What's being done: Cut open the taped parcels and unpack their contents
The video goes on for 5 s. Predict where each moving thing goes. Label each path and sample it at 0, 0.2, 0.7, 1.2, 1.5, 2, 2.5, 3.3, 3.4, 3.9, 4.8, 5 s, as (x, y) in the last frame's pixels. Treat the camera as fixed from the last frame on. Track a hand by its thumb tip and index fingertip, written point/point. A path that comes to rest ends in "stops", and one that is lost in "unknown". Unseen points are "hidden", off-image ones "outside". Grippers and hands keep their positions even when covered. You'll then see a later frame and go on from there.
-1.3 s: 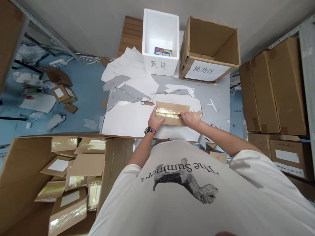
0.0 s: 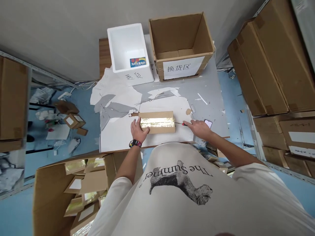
red and black utility knife: (188, 125) (194, 126) (184, 126) (185, 125) (182, 122) (183, 117) (174, 113) (186, 125) (184, 125) (182, 122) (171, 117) (144, 122)
left hand: (147, 127)/(139, 117) (152, 125)/(145, 114) (164, 120)/(163, 110) (165, 119)/(164, 111) (165, 119)/(164, 111) (164, 119)/(163, 111) (170, 129)/(169, 122) (170, 133)/(171, 122) (170, 133)/(170, 122) (170, 133)/(171, 123) (165, 127)/(164, 119) (146, 124)/(146, 120)
right hand: (192, 127)/(184, 121) (194, 128)/(191, 121) (185, 129)/(182, 122) (185, 127)/(182, 120) (184, 126)/(180, 119) (188, 119)/(185, 112) (170, 118)/(172, 109) (183, 128)/(187, 129) (181, 127)/(185, 129) (180, 126)/(185, 127) (166, 125)/(167, 113) (153, 133)/(147, 129)

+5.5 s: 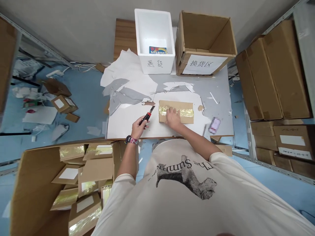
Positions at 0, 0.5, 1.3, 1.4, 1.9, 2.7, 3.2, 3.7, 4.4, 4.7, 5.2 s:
small cardboard parcel with yellow tape: (176, 112) (176, 112) (176, 113) (176, 113) (175, 112) (176, 112) (181, 110) (184, 111) (187, 111) stops
red and black utility knife: (146, 117) (148, 117) (151, 118) (150, 118) (148, 125) (154, 111) (161, 109) (163, 110) (168, 111) (162, 117) (164, 121)
left hand: (148, 120)/(147, 116) (149, 119)/(149, 115) (148, 120)/(151, 116) (147, 120)/(150, 116) (148, 126)/(149, 123) (155, 112)/(149, 109) (165, 113)/(157, 108) (168, 116)/(158, 110) (172, 115)/(165, 109) (165, 120)/(161, 115) (161, 125)/(163, 118)
right hand: (163, 122)/(165, 111) (166, 123)/(167, 113) (166, 116)/(166, 115) (166, 116)/(166, 115) (165, 115)/(165, 112) (172, 112)/(170, 104) (177, 111)/(175, 102) (178, 115)/(178, 102) (182, 112)/(180, 103) stops

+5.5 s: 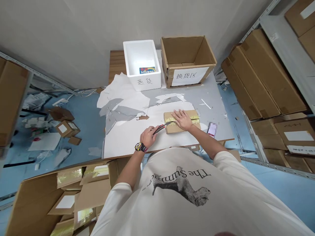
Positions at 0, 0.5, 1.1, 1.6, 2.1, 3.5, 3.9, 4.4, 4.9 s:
red and black utility knife: (158, 129) (159, 128) (156, 125) (157, 121) (156, 120) (156, 118) (149, 116) (144, 121) (146, 124)
left hand: (156, 133)/(158, 126) (155, 132)/(158, 124) (153, 129)/(157, 122) (155, 123)/(159, 118) (153, 122)/(158, 117) (154, 121)/(159, 117) (147, 119)/(151, 114) (142, 126)/(141, 120) (146, 130)/(146, 124)
right hand: (175, 121)/(171, 113) (176, 121)/(172, 114) (176, 120)/(173, 114) (176, 119)/(173, 113) (175, 119)/(172, 114) (171, 118)/(167, 115) (171, 122)/(168, 119) (171, 125)/(168, 121) (195, 126)/(193, 121)

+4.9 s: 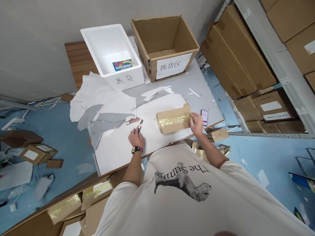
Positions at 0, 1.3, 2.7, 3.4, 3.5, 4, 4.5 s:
small cardboard parcel with yellow tape: (174, 120) (166, 120) (160, 123) (168, 121) (168, 122) (169, 116) (168, 116)
left hand: (141, 133)/(138, 126) (154, 120)/(150, 121) (142, 126)/(145, 129) (155, 125)/(150, 127) (152, 124)/(150, 126) (156, 111)/(152, 108) (164, 119)/(162, 112)
right hand: (191, 118)/(187, 113) (179, 112)/(176, 116) (178, 111)/(175, 112) (182, 120)/(179, 117) (182, 120)/(178, 118) (177, 124)/(172, 121) (178, 125)/(174, 121)

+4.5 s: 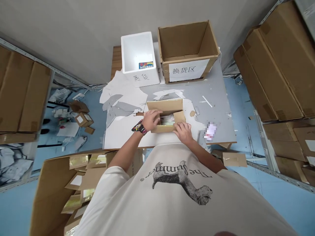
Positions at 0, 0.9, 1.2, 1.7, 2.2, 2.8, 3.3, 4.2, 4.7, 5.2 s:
small cardboard parcel with yellow tape: (166, 118) (167, 124) (167, 123) (168, 121) (169, 119) (170, 118) (170, 116) (168, 104) (165, 106) (166, 104)
green and white product box: (167, 120) (167, 120) (167, 120) (167, 120) (167, 120) (167, 124) (164, 123) (174, 100) (174, 108) (167, 136)
left hand: (160, 119)/(162, 113) (163, 139)/(164, 132) (161, 136)/(159, 131) (158, 141)/(155, 127) (159, 133)/(157, 131) (160, 132)/(158, 130) (160, 131)/(159, 130) (160, 121)/(157, 111) (163, 122)/(153, 107) (167, 139)/(166, 131)
right hand: (173, 130)/(172, 125) (172, 132)/(170, 131) (180, 128)/(180, 123) (182, 129)/(183, 119) (177, 119)/(176, 117) (177, 127)/(170, 117) (167, 127)/(162, 121) (172, 102)/(177, 93) (170, 120)/(176, 103) (164, 141)/(164, 131)

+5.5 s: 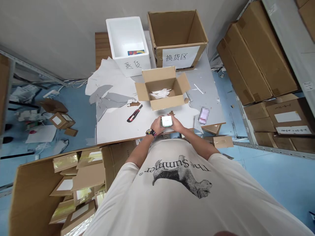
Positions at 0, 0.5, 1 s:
right hand: (167, 127)/(165, 116) (167, 114)/(167, 115) (165, 122)/(167, 119)

